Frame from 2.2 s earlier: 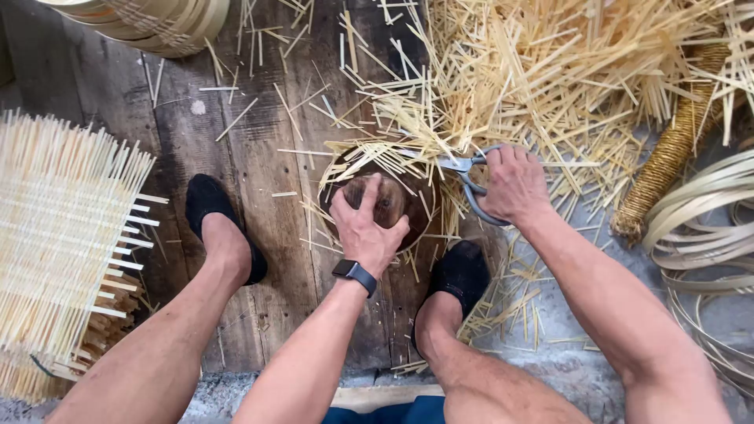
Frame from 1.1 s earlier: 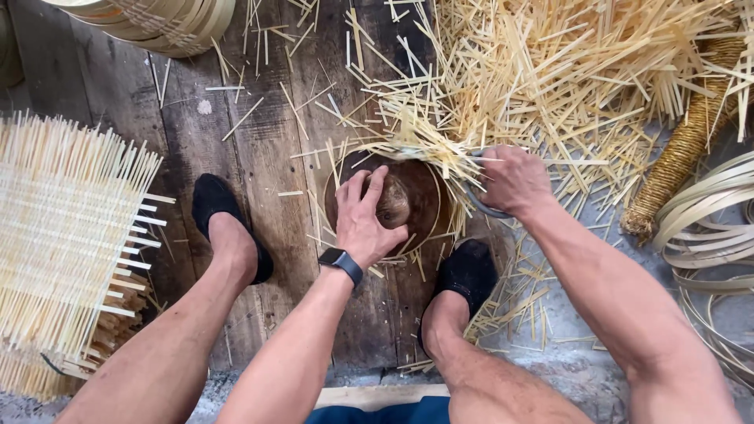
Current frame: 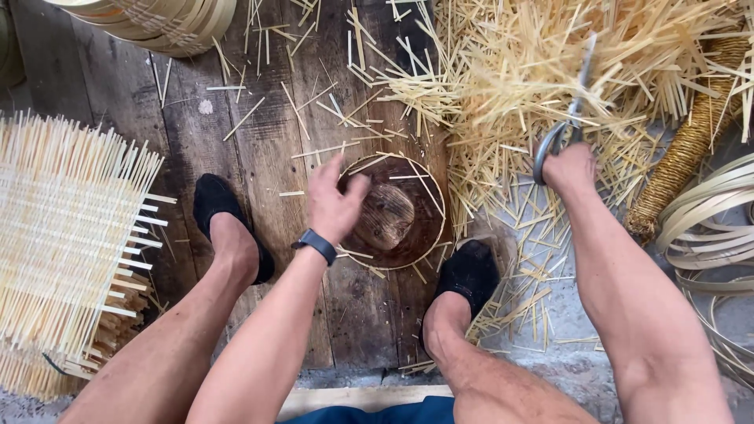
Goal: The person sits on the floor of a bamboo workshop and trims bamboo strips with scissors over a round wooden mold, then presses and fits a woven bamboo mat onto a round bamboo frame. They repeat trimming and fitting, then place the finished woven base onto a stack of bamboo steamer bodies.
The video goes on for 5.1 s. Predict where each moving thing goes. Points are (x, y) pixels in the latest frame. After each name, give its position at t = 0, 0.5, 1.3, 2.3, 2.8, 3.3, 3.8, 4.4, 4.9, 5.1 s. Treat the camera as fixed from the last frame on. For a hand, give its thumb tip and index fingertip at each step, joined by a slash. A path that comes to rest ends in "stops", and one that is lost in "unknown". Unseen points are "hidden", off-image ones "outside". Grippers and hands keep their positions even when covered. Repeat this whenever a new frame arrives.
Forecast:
round dark wooden mold: (388, 212) (408, 209) (399, 216) (440, 196) (493, 203) (510, 202) (519, 198) (496, 202) (384, 186) (385, 177)
round woven bamboo base: (388, 212) (408, 209) (399, 216) (421, 180) (345, 170) (358, 173) outside outside outside outside
left hand: (364, 180)/(350, 155) (412, 145)/(401, 145) (350, 204)/(347, 201) (422, 214)/(392, 155) (276, 170)/(296, 162) (317, 231)/(349, 218) outside outside (319, 180)/(316, 166) (161, 202)/(155, 170)
right hand: (532, 151)/(560, 160) (453, 191)/(457, 188) (447, 217)/(447, 216) (418, 228)/(456, 182) (540, 238)/(516, 204) (546, 229)/(534, 185) (554, 222)/(548, 175) (534, 224)/(525, 178) (438, 174)/(421, 174) (442, 195)/(434, 194)

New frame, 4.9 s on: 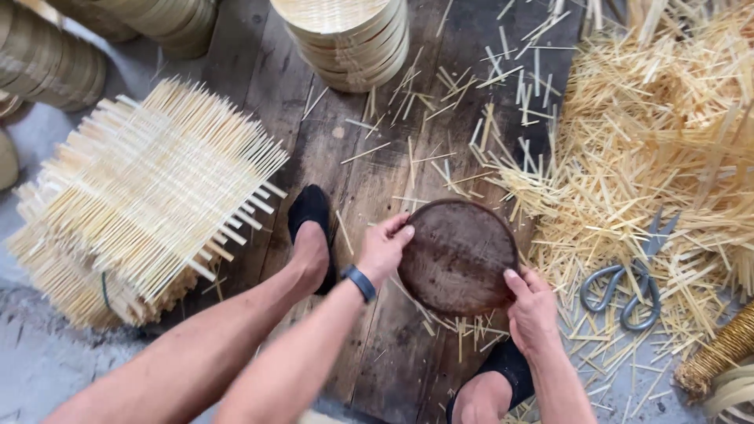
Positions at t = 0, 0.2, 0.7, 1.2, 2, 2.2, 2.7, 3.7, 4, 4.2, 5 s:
woven bamboo mat: (159, 188) (159, 188) (177, 87) (474, 248) (483, 237) (486, 236) (489, 242) (473, 273) (473, 273) (473, 273) (477, 250)
thin bamboo hoop: hidden hidden hidden hidden outside outside outside (544, 303) (521, 291) (519, 293) (475, 252)
left hand: (411, 229)/(411, 217) (283, 190)/(294, 165) (158, 125)/(159, 129) (438, 342)/(468, 317) (443, 306)/(486, 266) (447, 310)/(488, 268) (463, 308)/(495, 256) (467, 198)/(482, 229) (466, 192)/(462, 217) (455, 193)/(445, 218) (416, 237)/(410, 229)
right hand: (521, 268)/(502, 262) (512, 287)/(501, 283) (533, 309)/(522, 304) (542, 290)/(538, 273) outside outside outside (644, 223)/(634, 244) (665, 262)/(634, 306) (661, 257)/(605, 271) (536, 253)/(547, 248)

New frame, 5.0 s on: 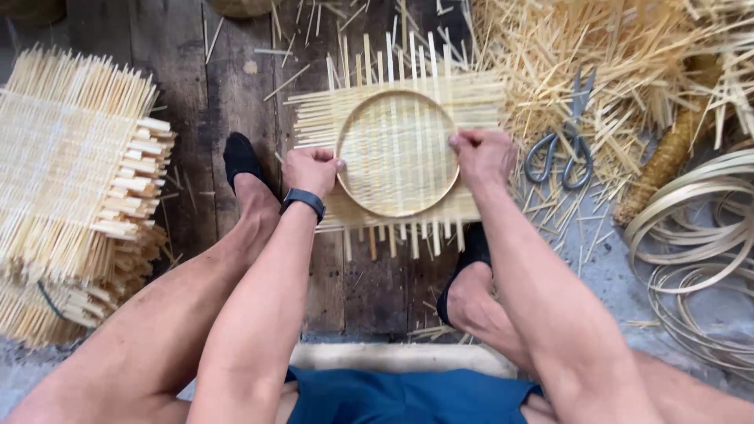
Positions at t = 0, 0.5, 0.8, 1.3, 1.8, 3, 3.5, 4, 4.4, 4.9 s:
large metal scissors: (567, 139) (567, 139) (567, 139) (567, 139) (567, 139) (567, 139) (540, 149) (528, 175) (523, 175) (513, 174)
woven bamboo mat: (398, 151) (397, 146) (398, 149) (391, 160) (402, 152) (425, 85) (417, 140) (417, 141) (419, 143) (414, 149)
thin bamboo hoop: (397, 153) (396, 151) (398, 157) (394, 168) (400, 162) (423, 102) hidden hidden hidden hidden
left hand: (339, 160)/(332, 154) (341, 161)/(335, 152) (344, 164)/(336, 156) (350, 144)/(338, 133) (389, 103)/(390, 102) (419, 109)/(394, 89) (399, 175)/(393, 135) (429, 174)/(409, 116) (402, 124)/(350, 71) (409, 128)/(360, 91)
right hand: (453, 139)/(462, 132) (452, 134)/(460, 129) (452, 141)/(460, 133) (408, 185)/(425, 135) (367, 219)/(372, 175) (613, 138)/(615, 146) (521, 179)/(545, 170) (514, 209)/(509, 211) (498, 199)/(529, 196) (522, 208)/(509, 204)

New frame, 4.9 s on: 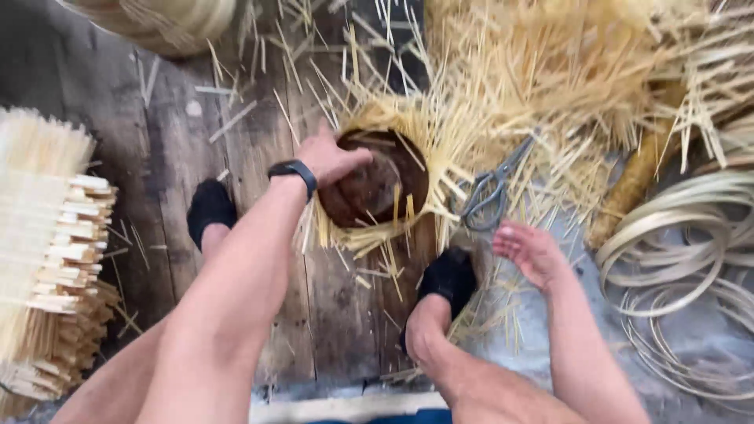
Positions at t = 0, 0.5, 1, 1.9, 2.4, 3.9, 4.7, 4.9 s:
large metal scissors: (495, 188) (512, 189) (458, 211) (488, 197) (479, 193) (465, 189) (466, 180) (474, 181)
round dark wooden mold: (373, 180) (380, 176) (387, 176) (381, 190) (372, 186) (383, 202) (385, 200) (383, 196)
woven bamboo mat: (378, 179) (385, 172) (392, 170) (383, 188) (370, 186) (382, 200) stops
left hand: (370, 156)/(316, 117) (404, 209)/(388, 139) (419, 200)/(387, 136) (386, 230)/(413, 173) (412, 207)/(376, 153) (390, 235)/(390, 164) (404, 231)/(394, 165) (404, 222)/(384, 156)
right hand: (507, 225)/(495, 219) (497, 199)/(497, 200) (449, 224)/(479, 214) (496, 205)/(502, 188) (486, 198)/(500, 184) (478, 196)/(490, 173) (483, 190)/(489, 184) (477, 194)/(486, 187)

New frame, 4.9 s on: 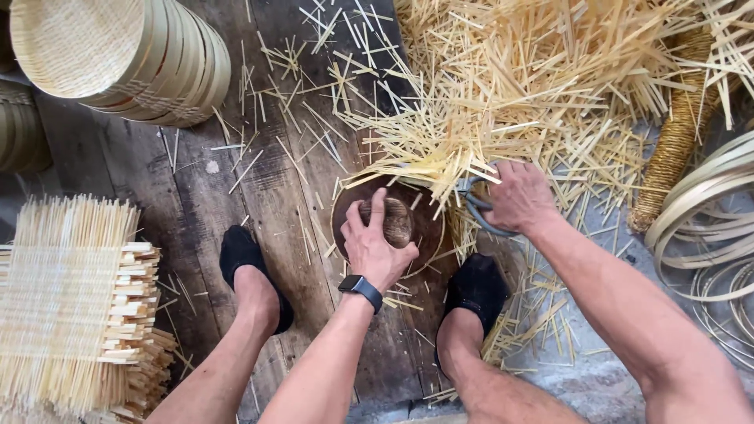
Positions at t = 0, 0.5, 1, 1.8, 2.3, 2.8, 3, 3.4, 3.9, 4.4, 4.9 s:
large metal scissors: (474, 198) (455, 191) (478, 185) (516, 173) stops
round dark wooden mold: (388, 226) (398, 225) (394, 227) (410, 245) (411, 241) (405, 215) (406, 210) (420, 214) (506, 229) (513, 230) (522, 220)
woven bamboo mat: (388, 225) (399, 226) (396, 227) (410, 245) (411, 243) (403, 222) (403, 216) (389, 213) (367, 222) (382, 223) (31, 44)
thin bamboo hoop: hidden hidden hidden (410, 245) (411, 243) (402, 223) (403, 217) (389, 213) (367, 223) (381, 225) (32, 47)
left hand: (412, 248)/(382, 188) (414, 259)/(399, 191) (394, 266)/(406, 204) (410, 181)/(400, 182) (358, 232)/(354, 230) (365, 246)/(378, 247) (382, 252)/(386, 249) (389, 257)/(373, 230) (313, 242)/(328, 233) (369, 290)/(389, 266) (81, 110)/(94, 89)
right hand: (487, 207)/(497, 197) (473, 214)/(496, 177) (493, 197)/(497, 191) (454, 219)/(461, 215) (462, 235)/(465, 233) (452, 241)/(454, 246) (446, 242)/(443, 240) (417, 246)/(454, 192) (555, 234)/(521, 214) (560, 236)/(535, 209) (566, 227)/(547, 203)

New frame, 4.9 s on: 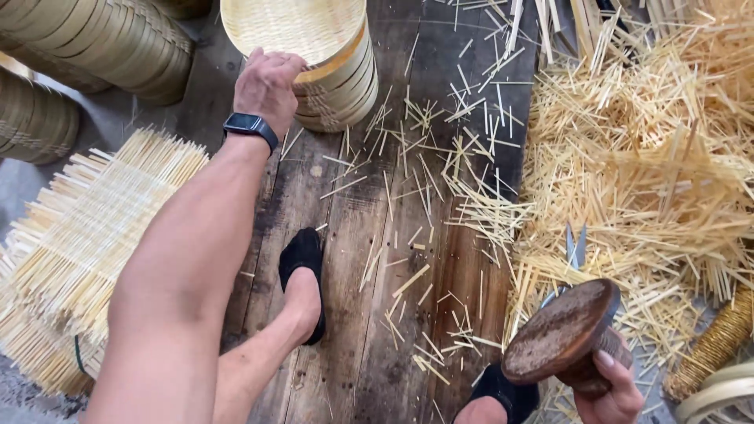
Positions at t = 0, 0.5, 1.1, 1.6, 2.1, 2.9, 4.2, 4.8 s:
round dark wooden mold: (565, 333) (542, 326) (505, 311) (485, 275) (475, 262) hidden hidden hidden
woven bamboo mat: (295, 21) (300, 61) (300, 61) (300, 61) (300, 61) (300, 61) hidden hidden
woven bamboo mat: (100, 224) (100, 224) (100, 224) (125, 236) (75, 146) (465, 281) (462, 263) (462, 255)
left hand: (283, 74)/(302, 66) (309, 96)/(326, 68) (309, 248)/(321, 248) (203, 279)/(217, 266) outside (419, 300)/(415, 270) (452, 347)/(479, 303) (556, 327)/(565, 345)
right hand: (606, 358)/(592, 330) (587, 352)/(575, 316) (587, 312)/(536, 289) (506, 321)/(498, 311) (533, 315)/(523, 314) (535, 342)/(532, 325) outside (616, 365)/(636, 352)

